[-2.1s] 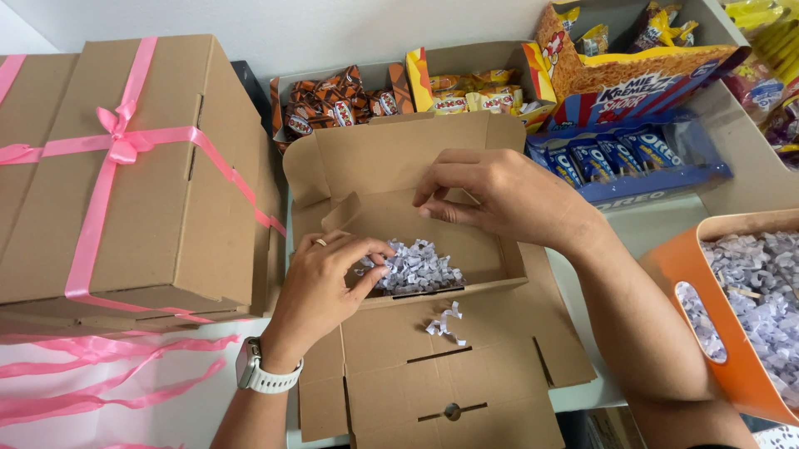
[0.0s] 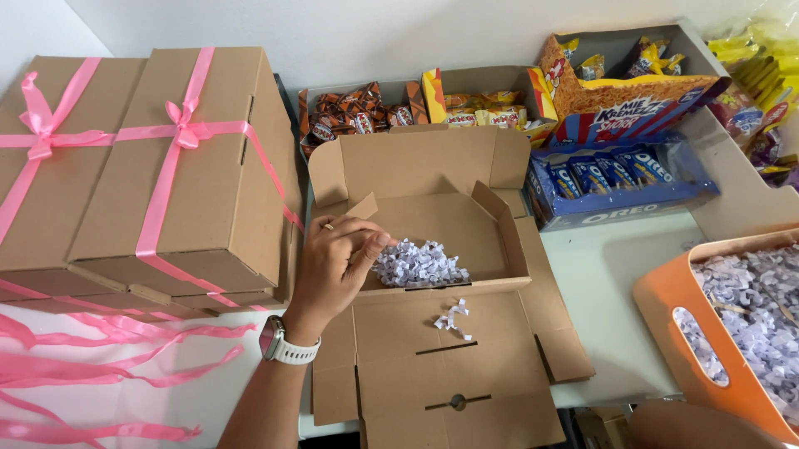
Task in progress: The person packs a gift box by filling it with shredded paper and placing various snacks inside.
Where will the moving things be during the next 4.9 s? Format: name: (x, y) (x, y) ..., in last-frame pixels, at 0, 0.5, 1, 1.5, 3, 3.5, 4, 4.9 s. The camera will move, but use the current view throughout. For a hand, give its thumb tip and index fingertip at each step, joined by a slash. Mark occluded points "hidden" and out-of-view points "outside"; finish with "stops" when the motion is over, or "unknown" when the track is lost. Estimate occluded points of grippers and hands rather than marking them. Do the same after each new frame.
small tuft of shredded paper: (452, 319) (450, 326) (461, 298) (404, 235) (395, 229) (379, 226) (372, 235) (441, 248)
left hand: (388, 235)/(387, 253) (388, 241)/(399, 251) (407, 251)/(411, 248) (399, 247)/(400, 228) (382, 234)/(397, 212) (380, 228)/(385, 200) (381, 240)/(382, 186) (409, 263)/(417, 272)

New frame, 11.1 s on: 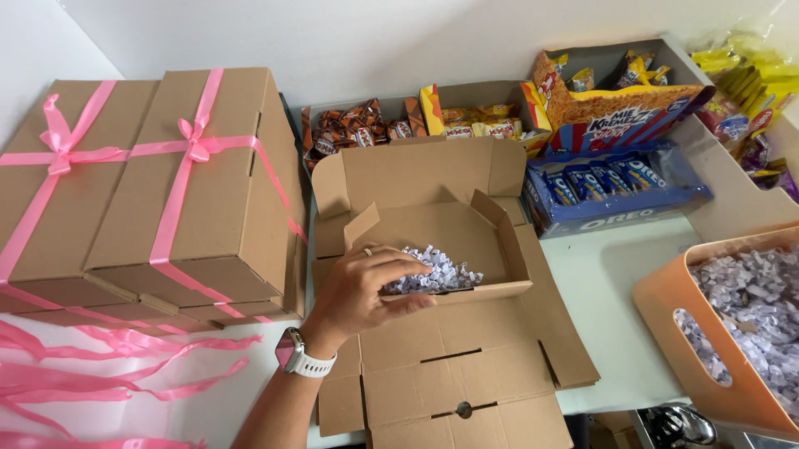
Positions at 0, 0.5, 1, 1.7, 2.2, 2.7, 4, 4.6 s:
handful of shredded paper: hidden hidden (717, 234) (438, 322) stops
left hand: (434, 298)/(428, 275) (434, 296)/(431, 287) (435, 284)/(424, 265) (417, 269)/(417, 255) (409, 261)/(413, 252) (399, 250)/(406, 246) (396, 246)/(406, 247) (395, 250)/(405, 253)

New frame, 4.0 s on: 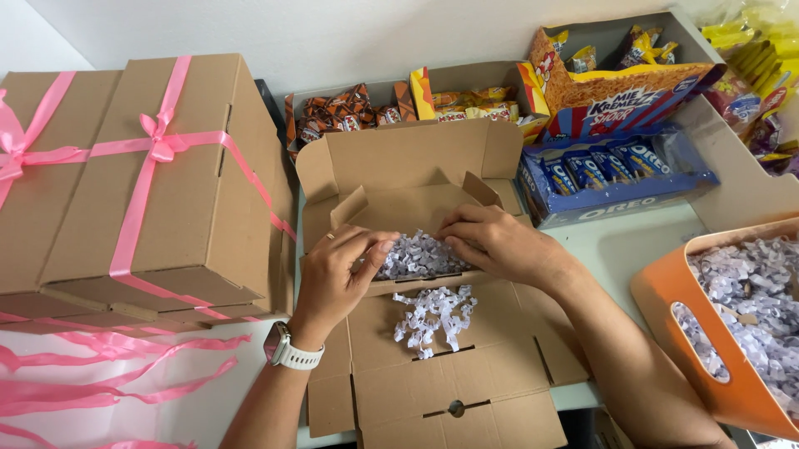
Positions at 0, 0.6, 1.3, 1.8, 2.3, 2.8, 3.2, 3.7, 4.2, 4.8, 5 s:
crinkled white paper strip: hidden hidden hidden hidden hidden hidden (429, 289) (428, 280) (441, 238) (408, 244) (416, 253)
left hand: (388, 242)/(399, 242) (386, 246)/(398, 248) (393, 262)/(402, 253) (403, 273)/(405, 258) (396, 273)/(402, 255) (390, 273)/(398, 256) (419, 282)/(415, 254) (430, 288)/(414, 281) (404, 259)/(397, 260) (398, 255)/(397, 257) (412, 264)/(408, 264)
right hand: (445, 239)/(440, 241) (444, 243)/(439, 245) (436, 254)/(432, 247) (443, 240)/(451, 249) (445, 257)/(446, 247) (448, 302)/(432, 300) (437, 297)/(433, 290) (435, 282)/(428, 280) (470, 224)/(461, 222) (444, 243)/(429, 220) (419, 277)/(414, 244)

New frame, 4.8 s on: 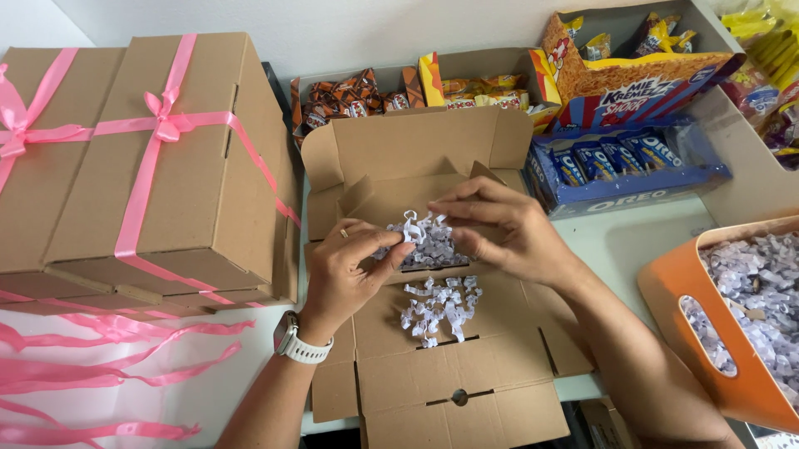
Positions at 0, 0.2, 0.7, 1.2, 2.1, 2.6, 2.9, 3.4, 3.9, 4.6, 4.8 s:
crinkled white paper strip: (416, 232) (423, 241) (404, 223) (406, 224) (406, 226) (407, 227) (412, 231) (424, 241) (428, 258) (435, 233) hidden
left hand: (406, 244)/(404, 245) (419, 253)/(415, 253) (398, 238)/(396, 240) (399, 236)/(397, 241) (400, 238)/(398, 242) (401, 239)/(400, 242) (404, 242)/(403, 244) (420, 255)/(426, 244) (415, 258)/(408, 254) (393, 239)/(409, 230) (390, 234)/(406, 226)
right hand: (453, 231)/(438, 208) (426, 265)/(422, 232) (470, 207)/(455, 201) (452, 217)/(445, 213) (452, 247)/(452, 229) (460, 241)/(453, 242) (454, 228)/(444, 225) (445, 243)/(434, 241) (434, 259)/(423, 253) (442, 230)/(440, 232) (442, 238)/(445, 238)

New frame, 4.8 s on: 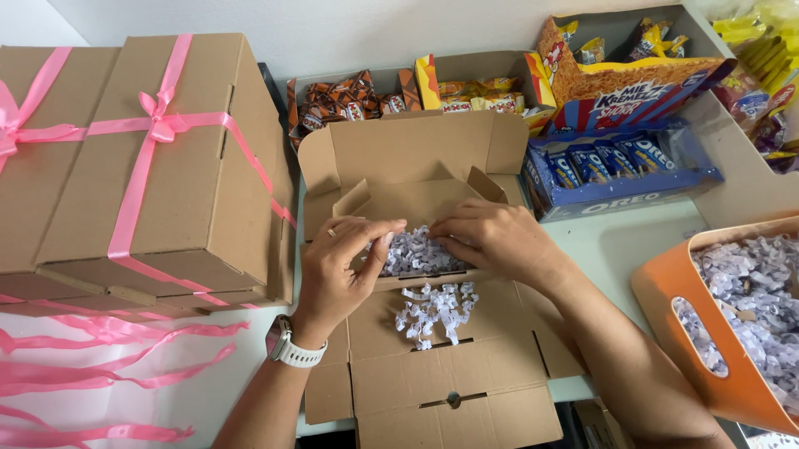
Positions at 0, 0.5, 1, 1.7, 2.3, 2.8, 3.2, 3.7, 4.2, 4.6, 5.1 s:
pinch of white paper shreds: hidden hidden hidden (428, 293) (429, 252) (425, 249) (438, 242) (467, 234) (467, 235) hidden hidden
left hand: (387, 234)/(403, 227) (405, 241)/(413, 237) (402, 239)/(411, 232) (391, 232)/(399, 226) (416, 262)/(422, 246) (410, 253)/(414, 251) (402, 243)/(408, 243) (425, 263)/(416, 242) (434, 270)/(416, 248) stops
right hand: (438, 238)/(441, 238) (443, 242)/(441, 243) (460, 260)/(455, 232) (436, 302)/(423, 287) (437, 260)/(435, 249) (440, 248)/(433, 244) (452, 242)/(451, 240) (472, 221)/(476, 220) (473, 232)/(478, 226) (457, 249)/(461, 244) (450, 242)/(463, 241)

